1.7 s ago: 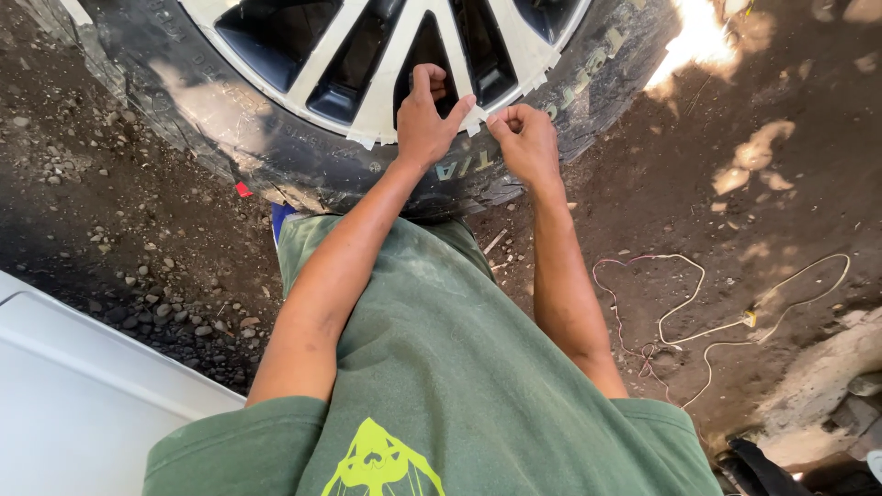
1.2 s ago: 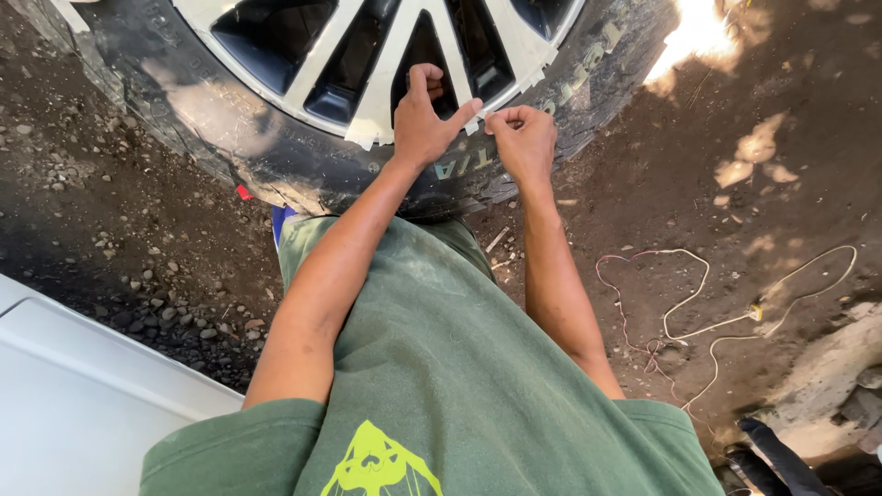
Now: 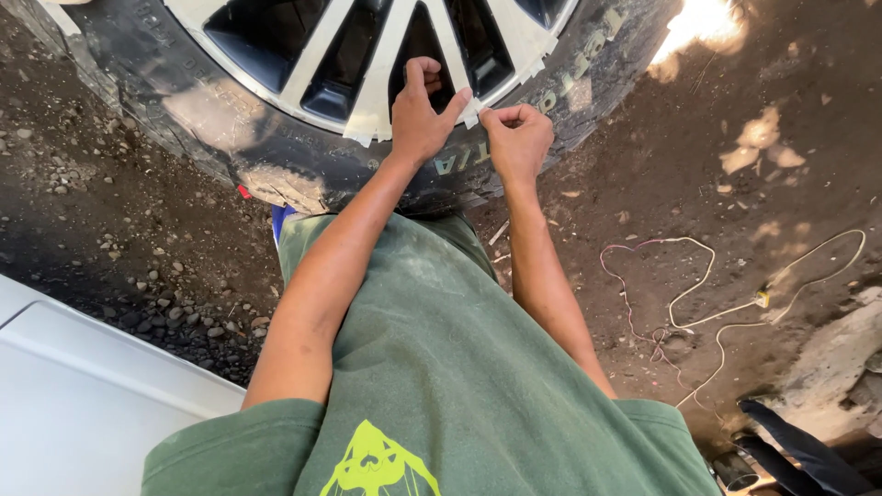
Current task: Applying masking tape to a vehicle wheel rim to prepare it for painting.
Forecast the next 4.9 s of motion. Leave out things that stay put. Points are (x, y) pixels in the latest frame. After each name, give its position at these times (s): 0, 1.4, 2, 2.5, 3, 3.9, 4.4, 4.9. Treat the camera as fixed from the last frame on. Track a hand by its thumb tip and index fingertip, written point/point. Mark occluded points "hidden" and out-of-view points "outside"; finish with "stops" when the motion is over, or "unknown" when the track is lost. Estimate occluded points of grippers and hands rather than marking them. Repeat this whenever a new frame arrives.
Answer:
small scrap of masking tape: (478, 109) (479, 108) (479, 103) (481, 105) (477, 128) (468, 169) (466, 150) hidden
left hand: (470, 93)/(435, 69) (467, 92)/(434, 67) (475, 97)/(434, 66) (478, 100)/(433, 65) (479, 103)/(439, 72) (467, 181)/(466, 181) (457, 167)/(471, 159) (498, 106)/(494, 73)
right hand: (486, 109)/(494, 121) (485, 114)/(501, 101) (483, 107)/(496, 100) (482, 104)/(488, 103) (489, 130)/(496, 119) (470, 205)/(475, 166) (481, 168)/(475, 157) (553, 76)/(557, 74)

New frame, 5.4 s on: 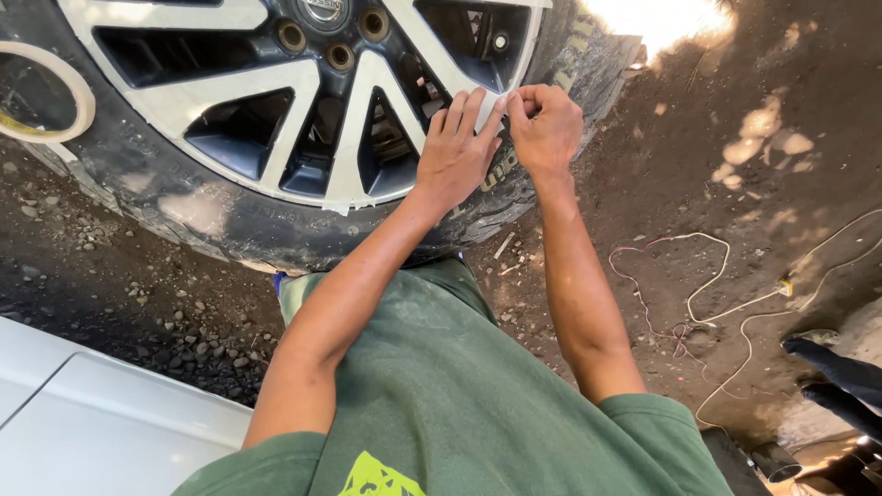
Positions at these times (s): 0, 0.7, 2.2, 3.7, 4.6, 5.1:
right hand: (514, 92)/(518, 96) (519, 94)/(521, 88) (524, 102)/(530, 83) (554, 194)/(566, 180) (526, 110)/(532, 96) (522, 112)/(527, 101)

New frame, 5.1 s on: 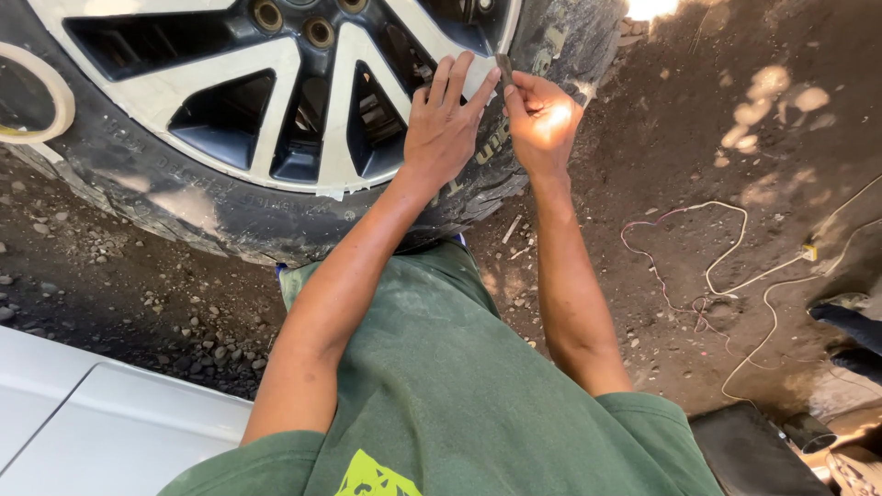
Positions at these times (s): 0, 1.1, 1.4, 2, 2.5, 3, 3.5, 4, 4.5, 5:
small metal cutter blade: (504, 70) (501, 80) (500, 83) (496, 72) (495, 73) (535, 101) (511, 67) (504, 71) (501, 76) (499, 107)
left hand: (476, 113)/(495, 68) (464, 113)/(489, 71) (467, 111)/(489, 71) (465, 115)/(487, 72) (464, 115)/(484, 74) (488, 49)/(484, 40) (470, 33)/(466, 32) (469, 109)/(446, 114) (457, 103)/(443, 109) (464, 115)/(450, 124)
right hand: (510, 87)/(514, 75) (516, 88)/(523, 78) (506, 89)/(509, 88) (503, 85)/(504, 83) (503, 82)/(504, 79) (537, 121)/(544, 119) (515, 86)/(520, 80) (508, 85)/(512, 81) (506, 87)/(509, 86) (509, 124)/(510, 115)

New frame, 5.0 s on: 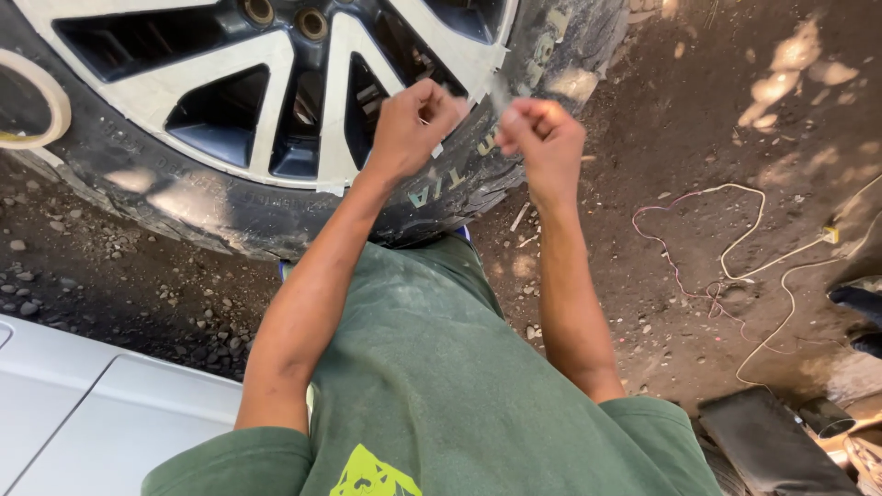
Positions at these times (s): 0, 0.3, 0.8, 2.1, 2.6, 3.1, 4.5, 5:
small metal cutter blade: (500, 95) (444, 190) (474, 134) (476, 119) (475, 122) (501, 112) (473, 120) (500, 122)
left hand: (463, 105)/(449, 114) (435, 183)/(429, 188) (442, 154)/(453, 113) (448, 161)/(473, 121) (454, 160)/(469, 119) (454, 160)/(467, 118) (457, 159)/(464, 116) (456, 143)/(468, 110)
right hand: (511, 114)/(512, 103) (458, 195)/(457, 184) (482, 144)/(487, 140) (475, 134)/(479, 126) (473, 130)/(479, 123) (488, 131)/(499, 119) (468, 137)/(473, 137) (505, 140)/(509, 135)

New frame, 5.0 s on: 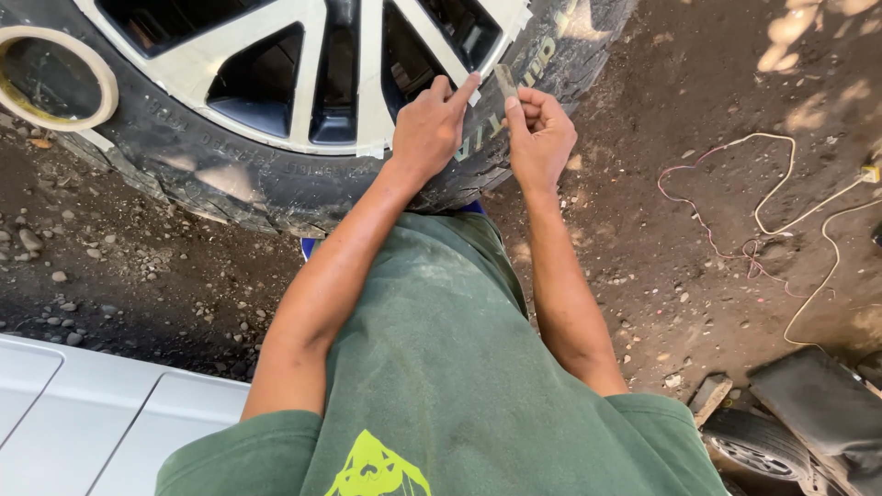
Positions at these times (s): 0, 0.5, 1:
small metal cutter blade: (506, 81) (480, 88) (477, 75)
right hand: (512, 100)/(516, 94) (481, 105)/(486, 98) (474, 99)/(479, 97)

